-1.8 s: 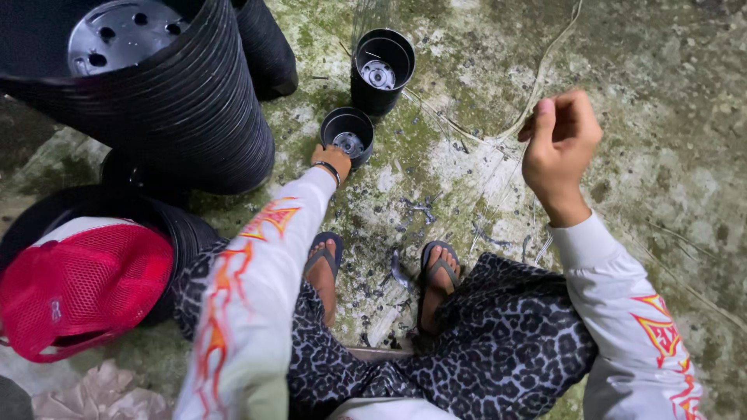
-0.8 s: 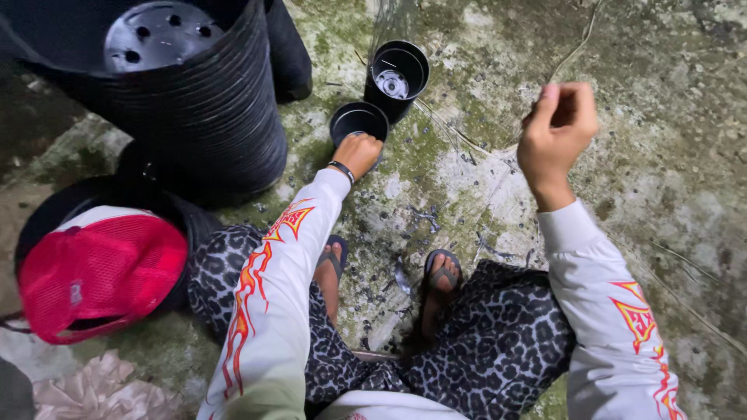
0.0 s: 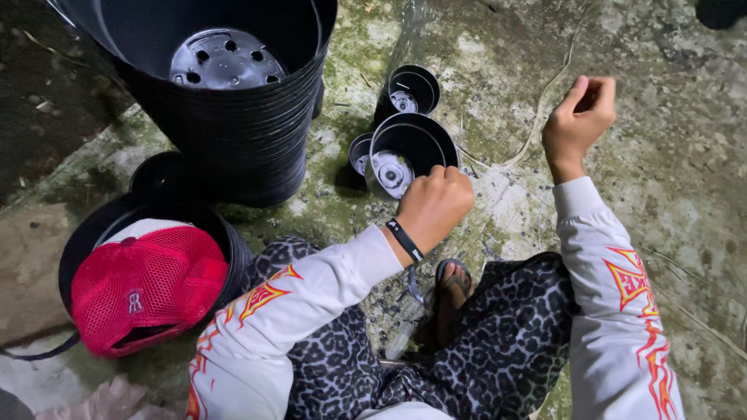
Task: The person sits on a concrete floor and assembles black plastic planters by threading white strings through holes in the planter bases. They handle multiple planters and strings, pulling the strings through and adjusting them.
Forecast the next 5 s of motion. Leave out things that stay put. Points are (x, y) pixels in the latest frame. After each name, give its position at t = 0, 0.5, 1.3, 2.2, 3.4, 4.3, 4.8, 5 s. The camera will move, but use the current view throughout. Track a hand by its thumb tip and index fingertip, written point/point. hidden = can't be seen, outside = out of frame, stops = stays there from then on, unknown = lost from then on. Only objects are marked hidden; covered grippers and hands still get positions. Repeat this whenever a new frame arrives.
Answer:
small black plastic planter: (411, 157) (408, 159) (442, 210) (466, 258) (466, 258) (452, 254) stops
thin wire planter hanger: hidden hidden hidden (524, 206) (504, 200) (510, 207) stops
left hand: (450, 189)/(448, 190) (450, 180)/(450, 181) (457, 259)/(456, 258) (457, 265)/(455, 262) (404, 191)/(405, 190) (422, 213)/(422, 214) stops
right hand: (583, 75)/(580, 87) (556, 78)/(556, 94) (654, 68)/(640, 80) outside/(701, 134) (529, 249)/(520, 243) (497, 235)/(494, 234) stops

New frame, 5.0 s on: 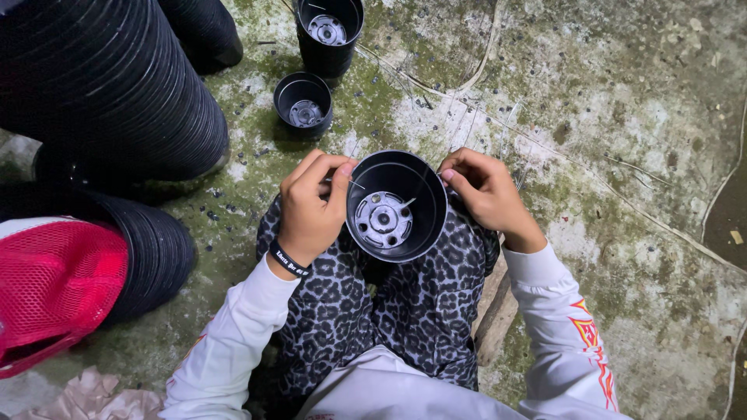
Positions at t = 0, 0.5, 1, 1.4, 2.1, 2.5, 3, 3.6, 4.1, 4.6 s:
small black plastic planter: (394, 205) (393, 205) (393, 210) (363, 215) (368, 209) (369, 211) (365, 213) (363, 214) stops
thin wire planter hanger: (449, 140) (445, 134) (450, 142) (348, 98) (353, 108) (355, 107) (339, 118) (294, 124) (340, 125) (320, 115)
left hand: (348, 163)/(353, 163) (348, 163)/(353, 163) (345, 166)/(352, 167) (327, 165)/(333, 166) (337, 157)/(343, 159) (343, 159)/(351, 161) stops
right hand: (446, 175)/(443, 175) (441, 171)/(438, 174) (447, 181)/(443, 181) (432, 215)/(432, 209) (433, 217)/(431, 212) (434, 221)/(432, 213) (432, 234)/(423, 217) (428, 232)/(418, 216) (421, 230)/(421, 220) (416, 238)/(407, 217)

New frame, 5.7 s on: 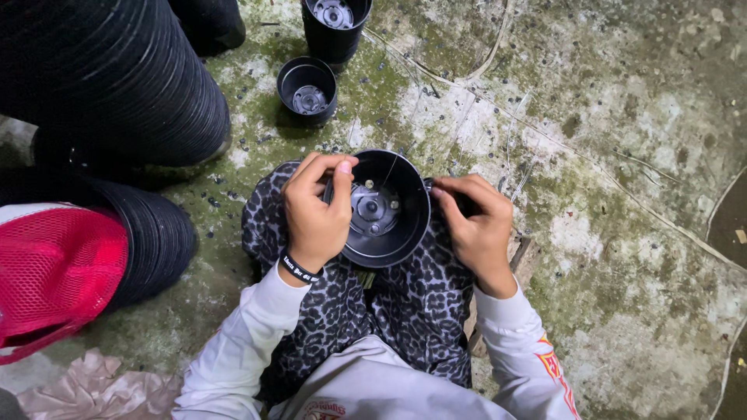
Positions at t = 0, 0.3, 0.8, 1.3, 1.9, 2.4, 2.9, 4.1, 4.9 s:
thin wire planter hanger: (426, 123) (423, 120) (420, 118) (421, 119) (424, 121) (434, 119) (436, 117) (446, 122) (494, 96)
right hand: (438, 192)/(438, 180) (433, 185)/(433, 174) (431, 182)/(429, 171) (434, 183)/(432, 171) (425, 190)/(440, 159) (420, 190)/(434, 163) (415, 178)/(431, 169) (428, 180)/(432, 166) (435, 178)/(446, 176)

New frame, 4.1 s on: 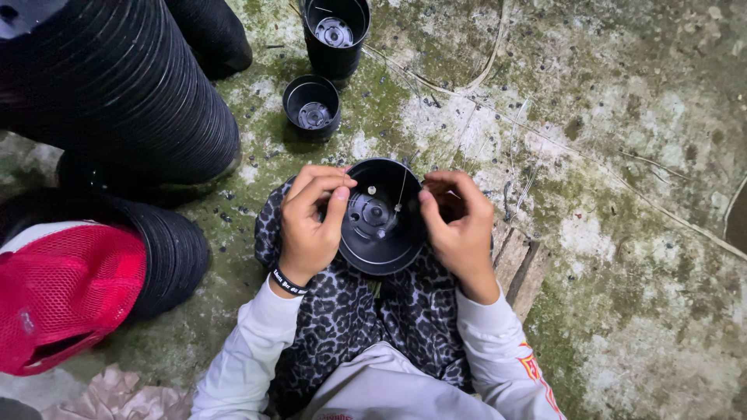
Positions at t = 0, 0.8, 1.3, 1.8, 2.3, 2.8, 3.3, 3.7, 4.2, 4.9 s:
thin wire planter hanger: (438, 138) (481, 111) (488, 146) (410, 112) (441, 126) (453, 122) (433, 131) (426, 129) (428, 132) (453, 134)
left hand: (344, 186)/(351, 182) (347, 186)/(355, 182) (352, 190)/(356, 188) (350, 191)/(355, 189) (350, 189)/(355, 188) (349, 189)/(356, 187) (345, 209)/(364, 200) (376, 186)/(397, 153) (329, 186)/(358, 165) (437, 191)/(452, 173)
right hand: (423, 193)/(427, 180) (430, 190)/(440, 188) (429, 182)/(442, 192) (423, 183)/(441, 179) (437, 188)/(428, 183) (439, 184)/(435, 186) (440, 183)/(437, 181) (440, 185)/(439, 184) (443, 187)/(441, 185) (435, 187)/(437, 181)

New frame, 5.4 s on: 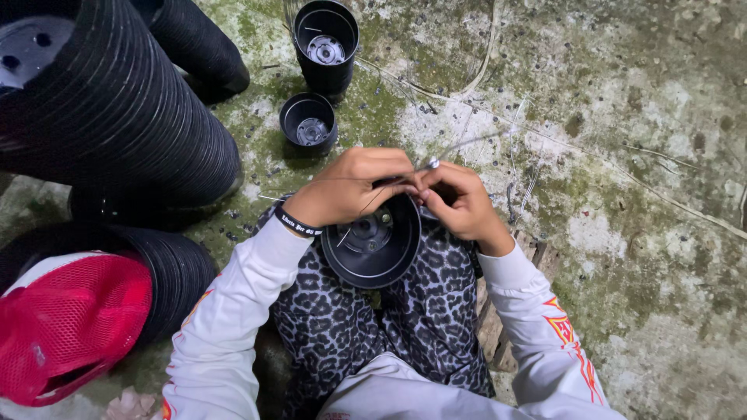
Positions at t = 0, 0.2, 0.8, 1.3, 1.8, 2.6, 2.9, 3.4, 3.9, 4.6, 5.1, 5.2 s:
thin wire planter hanger: (426, 163) (415, 140) (368, 113) (362, 115) (366, 117) (374, 122) (376, 122) (412, 119) (438, 131) (454, 128) (395, 116) (398, 114)
left hand: (410, 193)/(413, 187) (410, 192)/(413, 185) (410, 191)/(411, 184) (411, 190)/(415, 184) (414, 191)/(415, 181) (409, 194)/(415, 187) (407, 198)/(417, 191) (412, 196)/(417, 187) (410, 193)/(409, 182) (409, 197)/(409, 186) (401, 191)/(410, 177) (394, 185)/(403, 168)
right hand: (423, 195)/(424, 195) (420, 201)/(422, 196) (422, 210)/(422, 204) (419, 219)/(420, 206) (408, 215)/(418, 211) (419, 214)/(419, 201) (418, 221)/(414, 207) (412, 222)/(411, 214) (411, 213)/(413, 196) (402, 211)/(424, 222) (402, 205)/(419, 219) (403, 203)/(423, 220)

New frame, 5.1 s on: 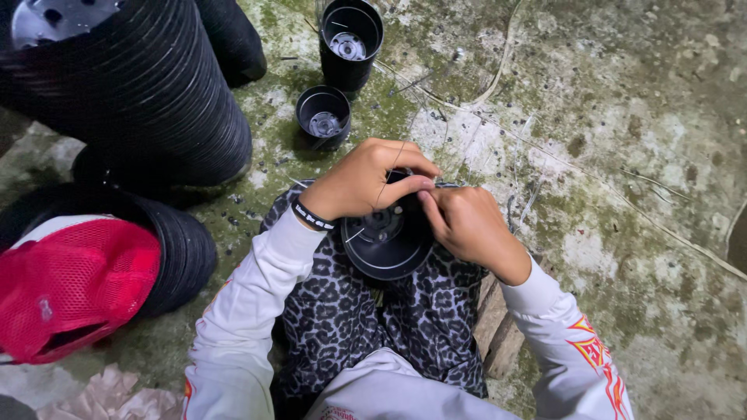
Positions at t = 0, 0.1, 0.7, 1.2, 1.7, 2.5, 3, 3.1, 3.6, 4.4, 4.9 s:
small black plastic planter: (388, 226) (389, 226) (396, 224) (394, 225) (395, 206) (387, 217) (387, 217) (386, 217) (380, 220) (370, 222) (379, 213)
thin wire planter hanger: (426, 111) (426, 110) (397, 126) (387, 130) (360, 149) (380, 93) (380, 92) (380, 92) (356, 91) (346, 88) (353, 88)
left hand: (426, 183)/(435, 171) (420, 178)/(429, 162) (305, 167)/(309, 144) (321, 165)/(333, 159) (330, 178)/(335, 168) (365, 202)/(368, 187) (363, 202)/(363, 186) (364, 203)/(364, 187) (367, 204)/(365, 187) (373, 209)/(363, 185) (395, 214)/(381, 197)
right hand: (421, 199)/(436, 215) (423, 197)/(439, 216) (431, 198)/(447, 217) (433, 195)/(461, 210) (364, 251)/(360, 223) (435, 208)/(428, 196) (432, 209)/(427, 198) (428, 210)/(427, 198) (395, 219)/(402, 189) (387, 200)/(392, 194) (421, 193)/(418, 197)

